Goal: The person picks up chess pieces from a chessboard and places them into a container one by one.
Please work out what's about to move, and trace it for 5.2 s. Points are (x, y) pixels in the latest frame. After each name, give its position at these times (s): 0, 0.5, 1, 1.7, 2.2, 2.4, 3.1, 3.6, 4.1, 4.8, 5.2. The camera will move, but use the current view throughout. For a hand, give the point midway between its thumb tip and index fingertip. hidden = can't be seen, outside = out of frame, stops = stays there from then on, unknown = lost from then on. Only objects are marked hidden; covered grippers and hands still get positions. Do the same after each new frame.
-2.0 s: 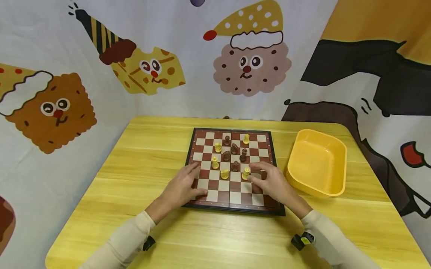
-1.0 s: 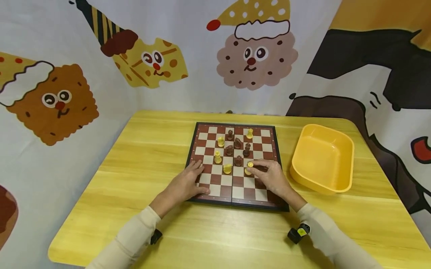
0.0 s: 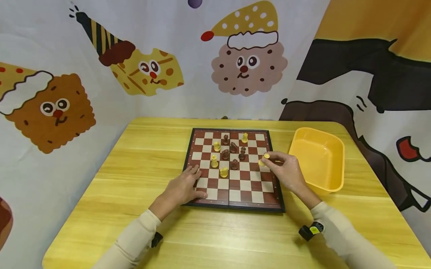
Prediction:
cream chess piece with flat round top: (264, 160) (284, 155) (308, 156) (291, 161) stops
small dark brown chess piece: (234, 164) (234, 164) (234, 164) (234, 164) (234, 164) (234, 164) (234, 164) (234, 164) (234, 165) (235, 161) (243, 163)
right hand: (265, 159) (286, 153) (312, 153) (306, 154) (286, 153) (278, 152) (245, 159) (235, 162) (233, 164) (235, 159) (244, 160)

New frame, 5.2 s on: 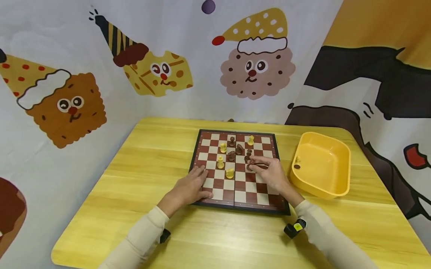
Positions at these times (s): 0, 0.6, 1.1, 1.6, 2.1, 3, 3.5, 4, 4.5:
small dark brown chess piece: (250, 164) (272, 162) (299, 161) (301, 175) stops
right hand: (251, 162) (273, 160) (301, 157) (312, 155) (303, 154) (280, 147) (266, 143) (254, 146) (249, 151)

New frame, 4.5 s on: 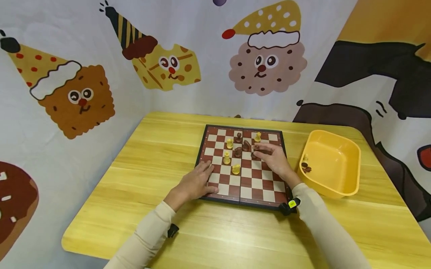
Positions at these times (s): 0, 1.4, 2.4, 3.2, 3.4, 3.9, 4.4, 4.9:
tall dark brown chess piece: (255, 152) (256, 153) (273, 149) (321, 167) (319, 174) stops
right hand: (257, 148) (256, 151) (273, 147) (322, 163) (318, 169) (321, 155) (277, 155) (262, 157)

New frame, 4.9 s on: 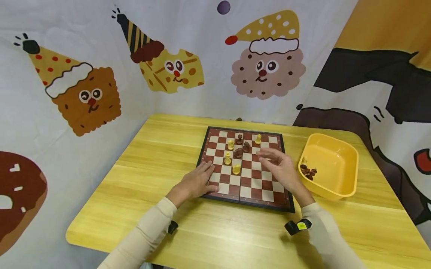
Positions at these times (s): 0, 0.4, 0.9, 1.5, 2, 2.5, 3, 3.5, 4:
cream chess knight: (236, 170) (236, 170) (237, 170) (237, 169) (239, 162) (241, 162) (251, 159) (277, 157) (309, 158)
right hand: (261, 156) (248, 160) (236, 167) (236, 167) (238, 160) (241, 160) (251, 156) (277, 156) (312, 156)

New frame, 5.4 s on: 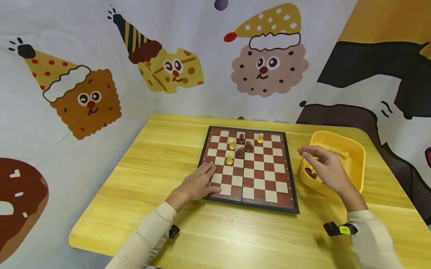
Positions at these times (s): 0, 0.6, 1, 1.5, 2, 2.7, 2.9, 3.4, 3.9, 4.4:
dark brown chess knight: (240, 153) (240, 153) (240, 153) (240, 153) (239, 153) (239, 153) (240, 146) (249, 149) (264, 147) (287, 148)
right hand: (303, 153) (293, 141) (283, 137) (262, 137) (240, 149) (240, 150) (241, 144) (249, 146) (265, 143) (288, 146)

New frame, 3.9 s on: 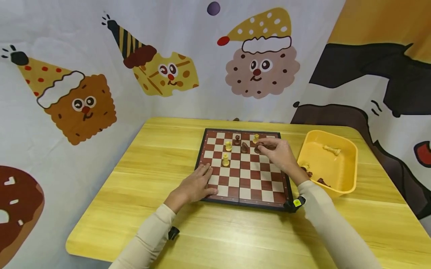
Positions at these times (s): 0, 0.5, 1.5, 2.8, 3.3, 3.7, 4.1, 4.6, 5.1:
dark brown chess knight: (259, 148) (281, 149) hidden (312, 176) stops
tall cream chess piece: (226, 161) (226, 161) (226, 161) (226, 161) (225, 159) (227, 157) (229, 153) (243, 150) (262, 151)
right hand: (260, 144) (282, 146) (312, 147) (246, 147) (225, 155) (228, 152) (229, 150) (245, 147) (262, 148)

